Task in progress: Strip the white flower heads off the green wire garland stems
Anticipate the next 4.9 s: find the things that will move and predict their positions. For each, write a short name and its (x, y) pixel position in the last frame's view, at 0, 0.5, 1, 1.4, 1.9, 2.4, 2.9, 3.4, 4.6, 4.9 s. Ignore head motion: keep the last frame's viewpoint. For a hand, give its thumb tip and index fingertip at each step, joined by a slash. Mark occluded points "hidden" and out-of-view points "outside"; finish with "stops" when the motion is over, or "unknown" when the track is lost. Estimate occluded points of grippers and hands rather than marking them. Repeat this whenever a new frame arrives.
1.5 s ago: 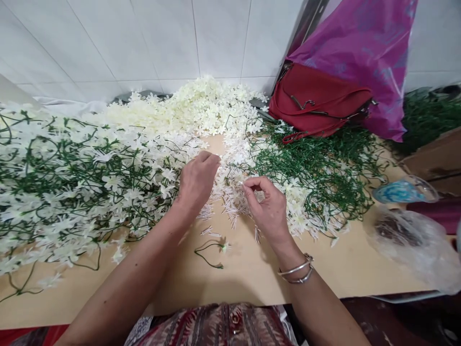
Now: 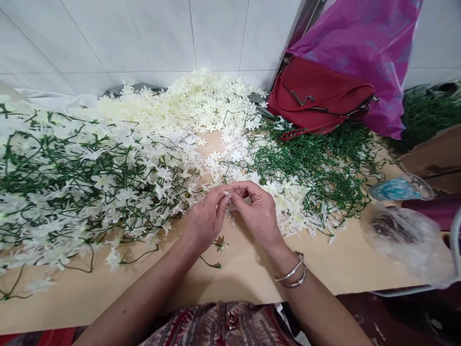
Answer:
green forked wire stem: (207, 259) (207, 259) (214, 254) (203, 230) (199, 241) (199, 237) (201, 234) (199, 235) hidden hidden
white flower head: (228, 195) (233, 193) (247, 184) (231, 199) (216, 220) (216, 218) (212, 219) (214, 217) hidden hidden
left hand: (226, 198)/(234, 190) (214, 276)/(218, 268) (220, 269)/(222, 273) (209, 221)/(211, 221) (209, 221)/(210, 224) (210, 220)/(211, 226) (210, 219)/(211, 223) (209, 219)/(211, 222) (114, 193)/(59, 155) (185, 206)/(196, 191)
right hand: (232, 192)/(229, 189) (233, 191)/(239, 194) (244, 186)/(252, 184) (228, 202)/(232, 199) (212, 221)/(219, 219) (212, 219)/(219, 219) (209, 218)/(217, 220) (210, 218)/(218, 217) (233, 191)/(238, 192) (226, 193)/(225, 192)

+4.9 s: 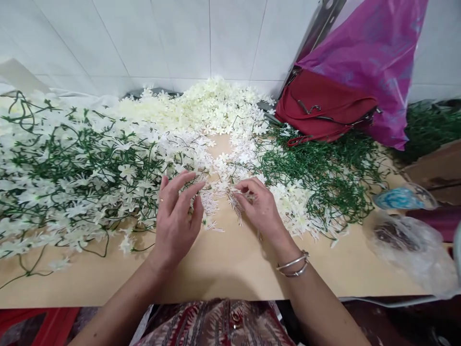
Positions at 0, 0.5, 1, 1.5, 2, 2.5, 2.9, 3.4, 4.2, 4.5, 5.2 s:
white flower head: hidden hidden (234, 199) (228, 206) (223, 199) (229, 202) (226, 202) (231, 200) (229, 205) (230, 205) (237, 196)
small white stamen pin: hidden hidden hidden hidden (242, 174) (237, 196) (228, 199) (234, 201) hidden hidden hidden
left hand: (197, 199)/(209, 185) (199, 223)/(216, 217) (222, 215)/(224, 197) (219, 199)/(217, 199) (222, 201)/(217, 194) (223, 208)/(229, 210) (223, 206)/(221, 198) (226, 208)/(230, 203) (225, 209)/(227, 204) (224, 207)/(227, 204) (232, 214)/(235, 198)
right hand: (234, 191)/(234, 191) (247, 188)/(242, 192) (239, 199)/(239, 201) (240, 186)/(236, 187) (243, 179)/(244, 177) (238, 195)/(242, 195) (231, 201)/(228, 203) (233, 202)/(233, 189) (231, 204)/(234, 210) (231, 203)/(229, 204) (239, 195)/(238, 197)

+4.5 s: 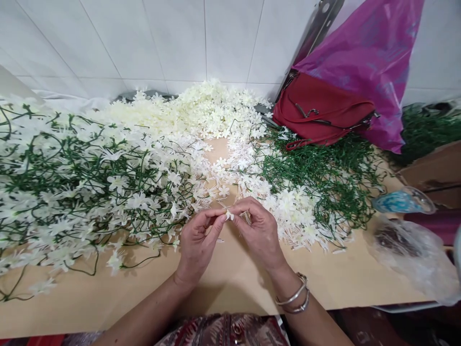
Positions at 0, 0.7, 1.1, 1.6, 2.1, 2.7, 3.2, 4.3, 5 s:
white flower head: (230, 214) (236, 205) (256, 197) (268, 192) (265, 190) (274, 189) (269, 190) (253, 199) (248, 206)
green forked wire stem: hidden hidden hidden hidden hidden hidden (240, 184) (229, 196) (237, 206)
left hand: (224, 217)/(226, 213) (232, 224)/(235, 207) (231, 207)/(235, 193) (223, 181)/(229, 182) (227, 181)/(231, 180) (253, 174)/(253, 176) (244, 184)/(239, 182) (228, 197)/(235, 204) (235, 210)/(241, 211)
right hand: (230, 213)/(229, 215) (238, 204)/(238, 206) (259, 197)/(259, 198) (270, 194)/(270, 196) (270, 192)/(269, 192) (278, 189)/(278, 190) (269, 190)/(268, 190) (253, 201)/(251, 197) (250, 205)/(248, 206)

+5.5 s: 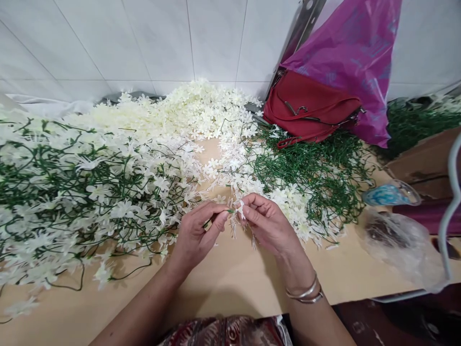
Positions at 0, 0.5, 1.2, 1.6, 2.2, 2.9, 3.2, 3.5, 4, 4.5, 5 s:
white flower head: (241, 209) (236, 214) (232, 212) (229, 210) (227, 208) (229, 208) (228, 206) (230, 203) (206, 196) (238, 276) (238, 276)
green forked wire stem: (230, 211) (231, 214) (229, 215) (227, 215) (226, 212) (228, 215) (227, 214) (227, 210) (221, 209) (214, 257) (214, 257)
left hand: (226, 215)/(231, 216) (229, 216)/(231, 226) (229, 215)/(231, 222) (227, 215)/(231, 217) (226, 210)/(229, 216) (224, 210)/(229, 218) (223, 210)/(227, 219) (225, 206)/(228, 217) (204, 202)/(210, 198) (246, 255)/(239, 255) (218, 206)/(218, 192)
right hand: (240, 207)/(240, 210) (236, 212)/(236, 215) (232, 209)/(233, 214) (229, 208)/(231, 212) (227, 208)/(231, 211) (228, 207)/(230, 208) (226, 206)/(229, 209) (235, 201)/(231, 199) (222, 219)/(223, 216) (249, 190)/(246, 191) (239, 182)/(236, 185)

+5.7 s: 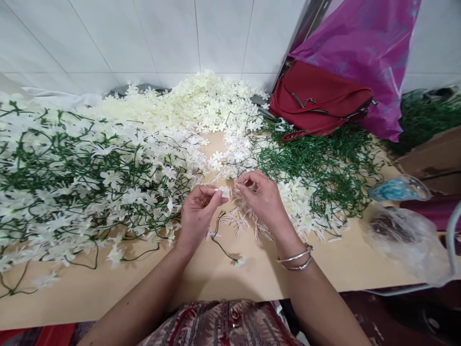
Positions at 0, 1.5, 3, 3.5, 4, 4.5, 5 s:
white flower head: (241, 261) (241, 261) (236, 244) (224, 250) (226, 251) (225, 249) (224, 245)
white flower head: (224, 192) (225, 190) (229, 201) (224, 202) stops
left hand: (224, 190)/(216, 195) (224, 195)/(223, 192) (222, 208)/(222, 205) (220, 206)/(219, 208) (220, 204)/(220, 203) (220, 204)/(221, 207) (218, 204)/(219, 207)
right hand: (239, 185)/(237, 187) (227, 189)/(226, 189) (227, 200)/(231, 205) (221, 200)/(225, 204) (223, 198)/(224, 198) (224, 200)/(228, 202) (221, 200)/(226, 204)

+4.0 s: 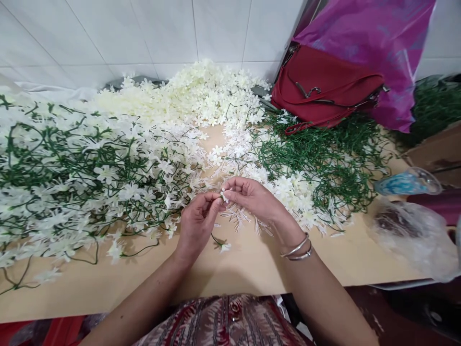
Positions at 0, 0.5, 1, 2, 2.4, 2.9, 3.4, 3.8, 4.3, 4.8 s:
small white stamen pin: hidden hidden hidden hidden hidden (251, 164) (246, 167) (226, 180) hidden hidden
left hand: (220, 200)/(220, 199) (220, 200)/(220, 202) (218, 199)/(218, 203) (176, 178)/(151, 148) (220, 185)/(222, 183) (229, 188)/(229, 188) (221, 181)/(220, 179) stops
right hand: (222, 194)/(223, 194) (223, 195)/(228, 198) (221, 196)/(226, 199) (236, 176)/(235, 178) (239, 178)/(235, 181) (252, 164)/(254, 165) (243, 169)/(249, 167) (227, 181)/(233, 184) (224, 182)/(228, 187) (225, 182)/(228, 187)

